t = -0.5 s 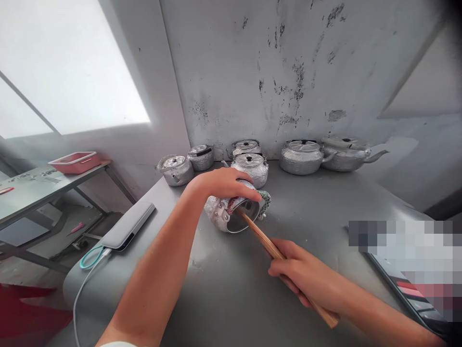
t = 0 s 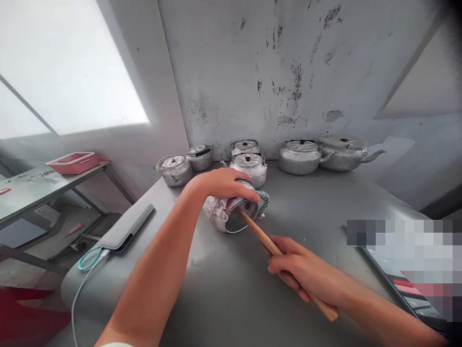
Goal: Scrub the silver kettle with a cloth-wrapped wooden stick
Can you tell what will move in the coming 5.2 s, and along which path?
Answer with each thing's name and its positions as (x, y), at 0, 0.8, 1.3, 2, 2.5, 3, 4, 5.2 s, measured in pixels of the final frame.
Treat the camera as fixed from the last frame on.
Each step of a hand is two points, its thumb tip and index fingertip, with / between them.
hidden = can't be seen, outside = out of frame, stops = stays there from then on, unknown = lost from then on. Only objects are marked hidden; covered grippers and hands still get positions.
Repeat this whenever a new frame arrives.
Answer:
wooden stick: (283, 260) (278, 262) (277, 263) (272, 269) (279, 263) (278, 263) (279, 254) (290, 232)
left hand: (261, 198)/(254, 186) (265, 201)/(256, 186) (266, 202)/(255, 185) (266, 207)/(255, 187) (261, 199)/(254, 187) (262, 200)/(255, 186) (261, 196)/(255, 187) (261, 192)/(250, 190)
right hand: (272, 263)/(268, 259) (274, 267)/(260, 245) (268, 259)/(257, 235) (262, 264)/(258, 269) (263, 253)/(262, 259) (262, 249)/(261, 257) (265, 247)/(267, 257) (324, 253)/(285, 225)

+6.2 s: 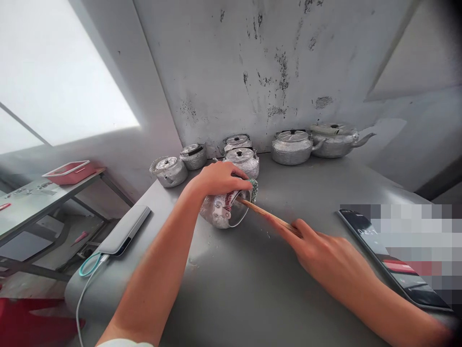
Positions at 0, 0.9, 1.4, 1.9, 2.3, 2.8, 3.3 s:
wooden stick: (286, 227) (284, 229) (285, 226) (284, 227) (281, 231) (278, 233) (271, 226)
left hand: (251, 187)/(250, 185) (251, 186)/(254, 181) (251, 186)/(255, 181) (250, 185)/(252, 180) (248, 184)/(252, 179) (246, 183)/(252, 178) (238, 179)/(245, 175)

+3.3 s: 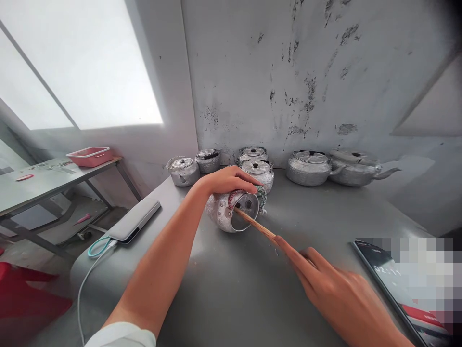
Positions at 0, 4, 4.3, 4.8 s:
wooden stick: (283, 244) hidden (271, 276) (275, 274)
left hand: (257, 191)/(262, 188) (252, 218)/(253, 181) (249, 225)/(254, 185) (261, 225)/(256, 183)

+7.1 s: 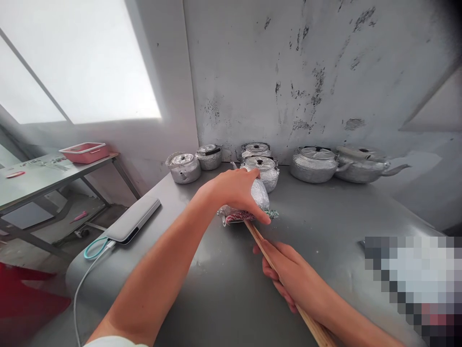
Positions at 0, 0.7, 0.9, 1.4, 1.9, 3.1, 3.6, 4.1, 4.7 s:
left hand: (270, 226)/(260, 180) (270, 226)/(261, 180) (271, 224)/(261, 179) (273, 224)/(267, 182) stops

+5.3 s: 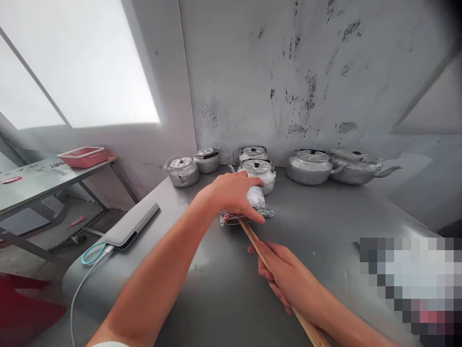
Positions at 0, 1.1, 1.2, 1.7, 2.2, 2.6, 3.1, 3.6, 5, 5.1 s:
left hand: (265, 223)/(265, 186) (239, 226)/(243, 182) (239, 227)/(244, 181) (243, 225)/(244, 180) (254, 229)/(248, 181) (255, 231)/(249, 182) (258, 230)/(249, 181) (257, 228)/(250, 179) stops

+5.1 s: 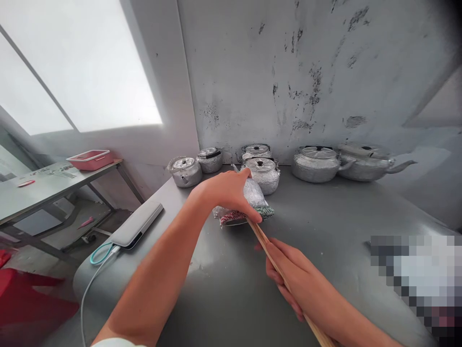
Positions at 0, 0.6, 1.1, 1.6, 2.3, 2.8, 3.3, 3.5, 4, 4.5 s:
silver kettle with patterned wrapping: (242, 202) (255, 205) (249, 205) (248, 206) (247, 206) (249, 205) (251, 206) (251, 206) (249, 204) (248, 203)
wooden stick: (282, 276) (286, 283) (280, 269) (280, 272) (279, 276) (280, 278) (280, 276) (281, 272) (279, 263) (286, 259)
left hand: (262, 225)/(251, 179) (267, 231)/(265, 185) (272, 232)/(259, 183) (272, 232)/(258, 183) (270, 235)/(258, 183) (261, 230)/(259, 185) (273, 235)/(263, 186) (277, 234)/(264, 185) (276, 225)/(259, 184) (274, 216)/(257, 179)
right hand: (265, 240)/(259, 252) (273, 252)/(268, 266) (266, 250)/(268, 274) (265, 244)/(262, 262) (264, 246)/(263, 265) (264, 244)/(262, 263) (265, 245)/(264, 266) (265, 245)/(266, 265) (265, 245)/(270, 267) (271, 240)/(281, 265)

